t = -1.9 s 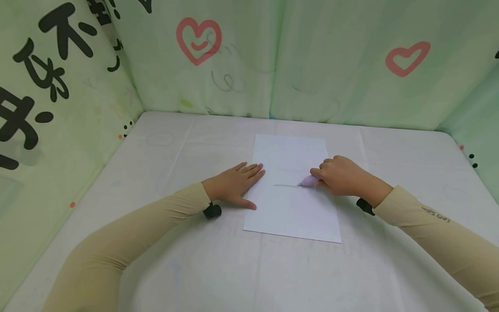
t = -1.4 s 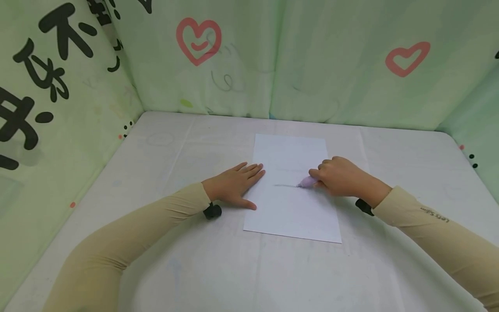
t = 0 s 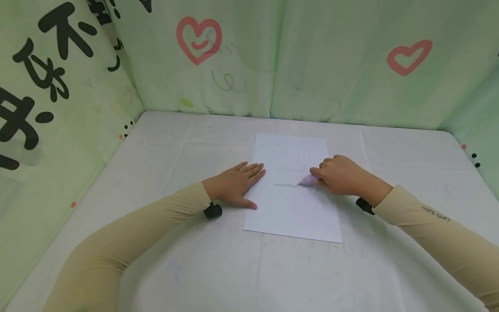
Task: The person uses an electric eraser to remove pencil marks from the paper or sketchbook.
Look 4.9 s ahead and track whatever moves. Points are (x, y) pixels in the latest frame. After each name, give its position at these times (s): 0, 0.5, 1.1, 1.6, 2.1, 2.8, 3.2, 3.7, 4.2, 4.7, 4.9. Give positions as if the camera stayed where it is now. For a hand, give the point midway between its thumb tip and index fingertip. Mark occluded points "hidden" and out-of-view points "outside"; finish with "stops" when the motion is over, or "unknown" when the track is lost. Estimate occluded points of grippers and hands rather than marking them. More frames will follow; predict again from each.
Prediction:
right hand: (324, 181) (325, 181) (326, 181) (324, 180) (324, 178) (316, 172) stops

